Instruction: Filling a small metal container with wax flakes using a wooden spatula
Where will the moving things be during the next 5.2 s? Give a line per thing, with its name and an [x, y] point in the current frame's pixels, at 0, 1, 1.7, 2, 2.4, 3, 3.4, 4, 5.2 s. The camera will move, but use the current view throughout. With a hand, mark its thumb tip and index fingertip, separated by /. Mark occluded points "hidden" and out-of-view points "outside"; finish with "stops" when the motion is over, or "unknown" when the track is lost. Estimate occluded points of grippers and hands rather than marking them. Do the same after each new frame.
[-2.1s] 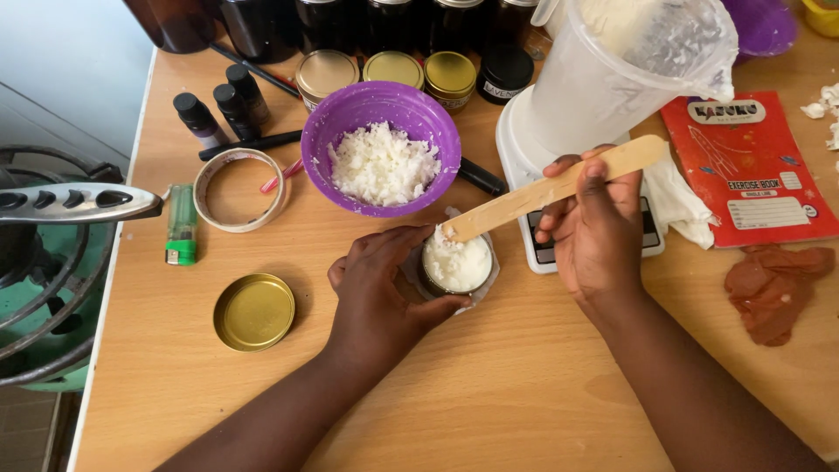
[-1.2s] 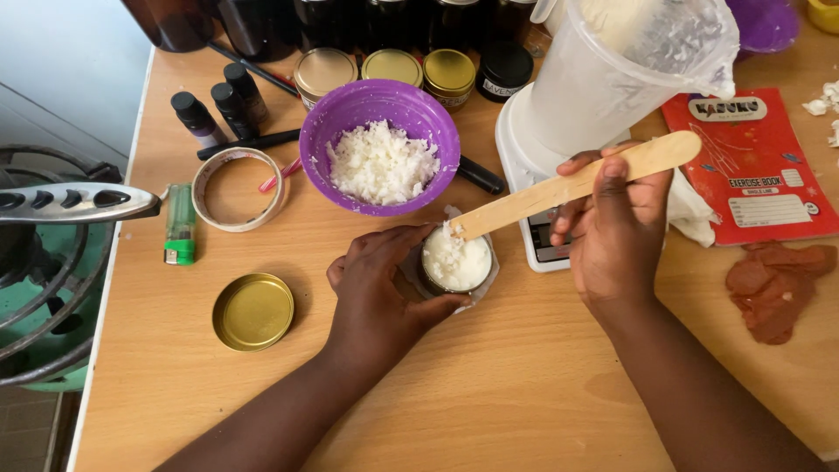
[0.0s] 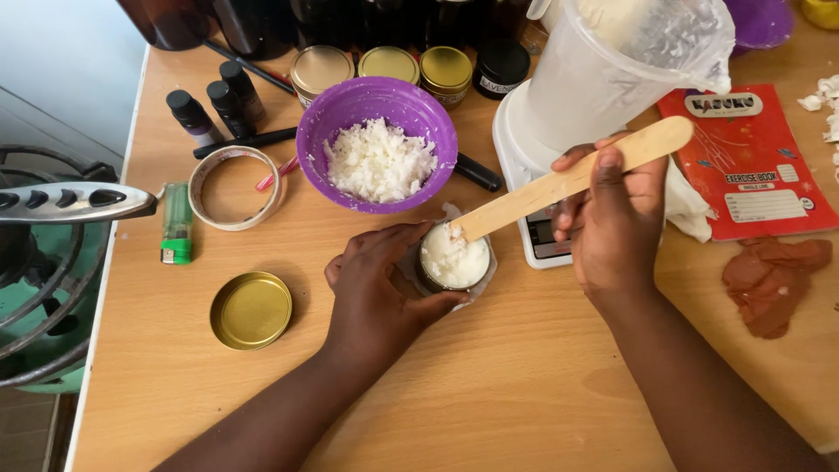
wooden spatula: [572, 180] [605, 185] [577, 182] [557, 182] [558, 188] [632, 196] [618, 185] [565, 186] [611, 183]
right hand: [610, 149]/[609, 152] [643, 156]/[642, 156] [613, 151]/[609, 155] [587, 150]/[587, 154] [595, 159]/[591, 160] [651, 176]/[663, 173] [646, 157]/[654, 157] [597, 155]/[594, 158] [639, 155]/[642, 156]

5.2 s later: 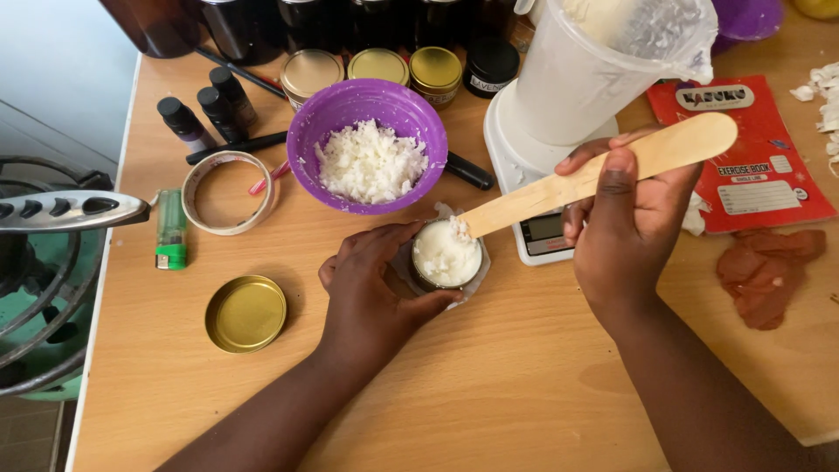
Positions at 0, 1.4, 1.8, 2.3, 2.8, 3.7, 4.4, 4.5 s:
wooden spatula: [595, 178] [603, 183] [576, 181] [524, 182] [602, 196] [589, 181] [567, 176] [560, 174]
right hand: [622, 150]/[625, 151] [631, 158]/[635, 156] [609, 153]/[608, 157] [556, 147]/[555, 152] [617, 188]/[629, 174] [630, 163]/[605, 170] [598, 144]/[597, 148] [591, 143]/[588, 145]

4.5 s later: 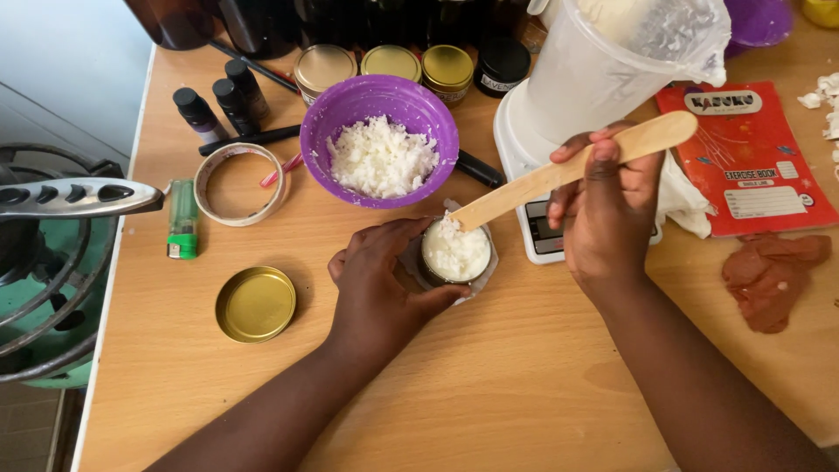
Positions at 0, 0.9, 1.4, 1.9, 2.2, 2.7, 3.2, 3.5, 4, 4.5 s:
wooden spatula: [573, 172] [615, 172] [612, 183] [584, 174] [560, 169] [588, 174] [611, 177] [598, 168] [539, 172] [629, 168]
right hand: [605, 141]/[601, 144] [653, 143]/[643, 142] [633, 161]/[643, 161] [616, 145]/[610, 147] [592, 139]/[583, 142] [627, 149]/[611, 150] [632, 158]/[631, 157] [621, 142]/[617, 144] [567, 141]/[561, 143] [645, 154]/[643, 146]

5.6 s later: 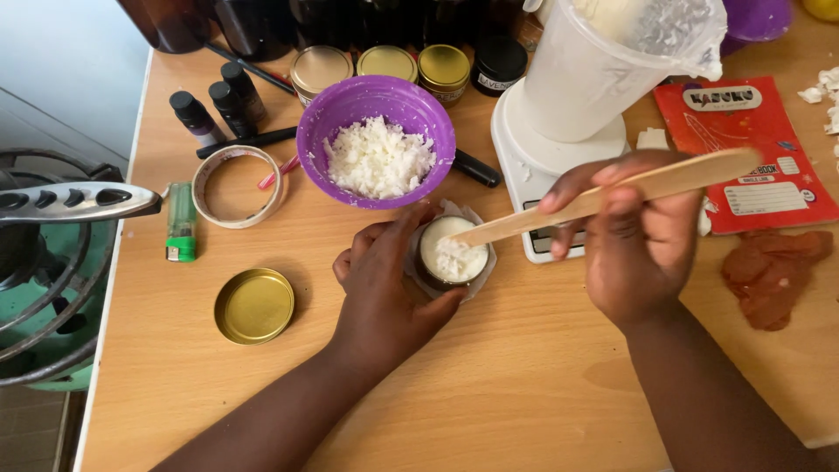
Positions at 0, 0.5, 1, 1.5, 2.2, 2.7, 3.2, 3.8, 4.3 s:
wooden spatula: [606, 198] [628, 175] [574, 177] [559, 191] [538, 158] [510, 156] [509, 152] [548, 140] [587, 195]
right hand: [618, 195]/[611, 179] [637, 154]/[645, 146] [596, 151]/[595, 147] [590, 168]/[586, 164] [560, 158]/[571, 153] [587, 158]/[558, 166] [583, 154]/[558, 161] [634, 140]/[594, 145] [637, 175]/[614, 181]

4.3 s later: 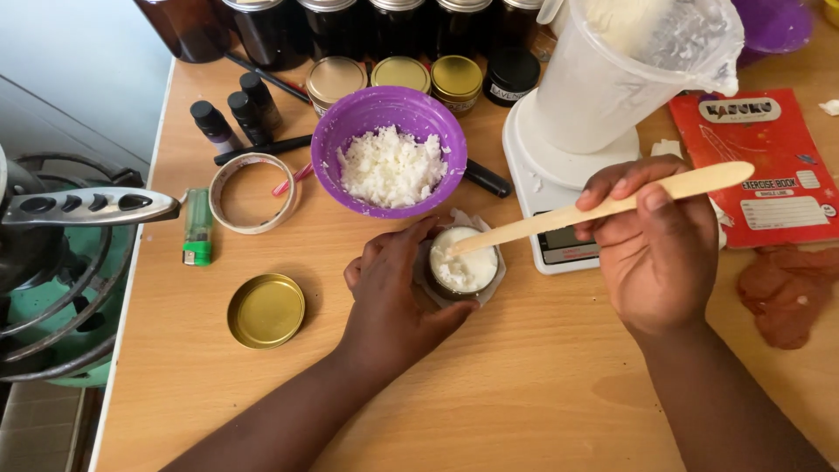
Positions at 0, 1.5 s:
right hand: [649, 192]/[625, 196] [654, 218]/[613, 197]

